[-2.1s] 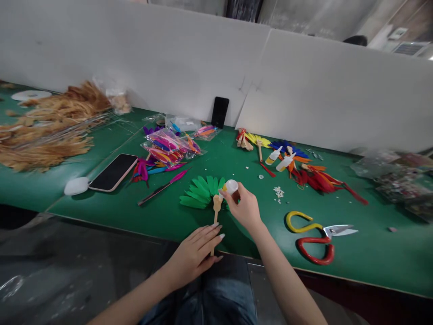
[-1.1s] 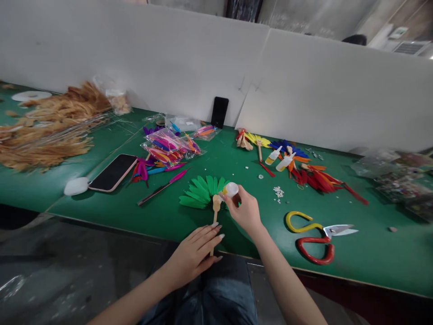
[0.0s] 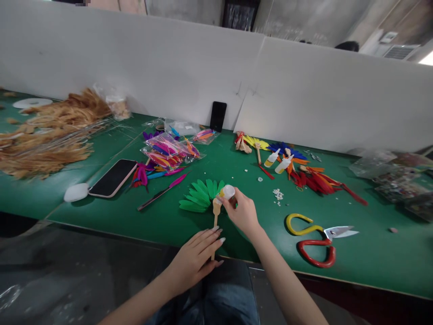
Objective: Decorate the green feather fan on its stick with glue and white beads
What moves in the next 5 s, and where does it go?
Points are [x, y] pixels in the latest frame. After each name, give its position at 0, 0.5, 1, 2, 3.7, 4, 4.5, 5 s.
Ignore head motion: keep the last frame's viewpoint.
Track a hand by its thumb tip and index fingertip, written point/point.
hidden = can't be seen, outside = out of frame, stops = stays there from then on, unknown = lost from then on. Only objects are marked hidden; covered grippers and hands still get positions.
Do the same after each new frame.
green feather fan on wooden stick: [216, 204] [216, 204] [216, 204] [216, 204] [217, 203] [215, 200] [220, 190] [221, 191]
small glue bottle with yellow label: [226, 192] [229, 194] [241, 190] [280, 186] [266, 186] [272, 185] stops
left hand: [215, 259]/[225, 241] [216, 260]/[225, 242] [215, 261]/[225, 241] [216, 235]/[203, 236] [216, 233]/[210, 235] [212, 230]/[209, 232] [214, 227]/[212, 229] [214, 226]/[212, 229]
right hand: [221, 198]/[227, 200] [224, 198]/[230, 203] [233, 193]/[237, 193] [274, 186]/[269, 183] [257, 196]/[267, 181] [249, 230]/[237, 227] [229, 213]/[224, 202] [228, 212]/[225, 203]

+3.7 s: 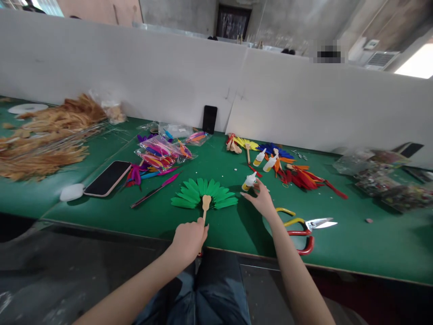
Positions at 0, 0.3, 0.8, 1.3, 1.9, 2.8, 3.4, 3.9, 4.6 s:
green feather fan on wooden stick: [206, 200] [205, 198] [208, 188] [209, 188] [211, 188] [205, 179] [205, 180] [187, 172] [154, 162]
left hand: [205, 227]/[200, 230] [201, 224]/[199, 227] [202, 221]/[201, 224] [202, 220]/[201, 224] [203, 219]/[202, 223] [204, 214]/[208, 225] [204, 213]/[207, 222] [188, 205]/[193, 214] [166, 198]/[169, 205]
right hand: [244, 193]/[254, 179] [233, 222]/[224, 221] [213, 206]/[210, 198] [213, 205]/[211, 198] [213, 205]/[211, 195] [206, 206]/[195, 199] [205, 203]/[198, 199] [211, 211]/[216, 207] [216, 208]/[217, 210]

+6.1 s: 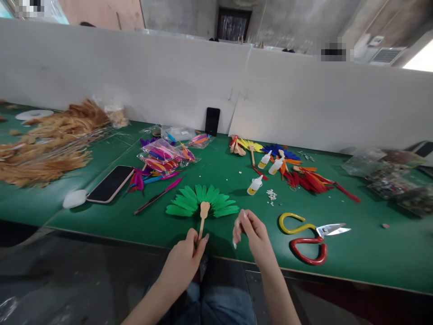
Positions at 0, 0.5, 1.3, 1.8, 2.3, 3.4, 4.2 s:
left hand: [203, 240]/[198, 249] [202, 174]/[194, 176] [199, 175]/[199, 176] [202, 176]/[198, 176] [203, 176]/[200, 176] [235, 209]/[222, 217] [231, 216]/[219, 230]
right hand: [241, 213]/[239, 227] [231, 181]/[232, 191] [238, 180]/[236, 188] [240, 178]/[239, 187] [235, 182]/[233, 190] [228, 201]/[207, 205] unknown

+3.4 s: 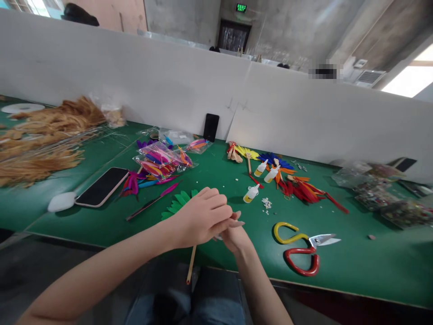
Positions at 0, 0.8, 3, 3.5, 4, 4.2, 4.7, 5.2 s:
left hand: [235, 220]/[222, 227] [232, 228]/[219, 242] unknown

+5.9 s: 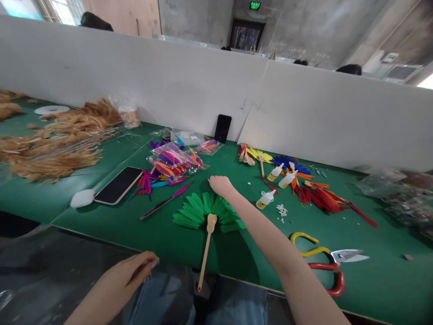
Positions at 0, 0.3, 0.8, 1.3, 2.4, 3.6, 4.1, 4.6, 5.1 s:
small white bead: hidden [211, 175] [215, 202] [218, 208] hidden hidden hidden hidden hidden
left hand: [152, 264]/[158, 263] [158, 247]/[160, 250] [219, 210]/[209, 217] [222, 211]/[210, 220] [218, 215]/[209, 219] [218, 218]/[208, 221] stops
right hand: [210, 179]/[212, 182] [212, 174]/[215, 190] [215, 202]/[217, 220] [221, 206]/[222, 222] [210, 251]/[216, 266] stops

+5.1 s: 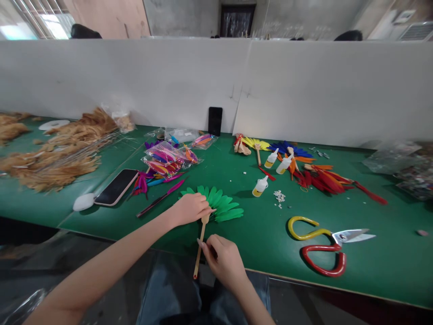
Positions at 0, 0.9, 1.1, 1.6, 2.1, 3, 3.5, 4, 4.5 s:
left hand: [213, 210]/[203, 212] [201, 208]/[193, 205] [200, 211]/[192, 208] [202, 211]/[194, 208] [203, 208]/[195, 206] stops

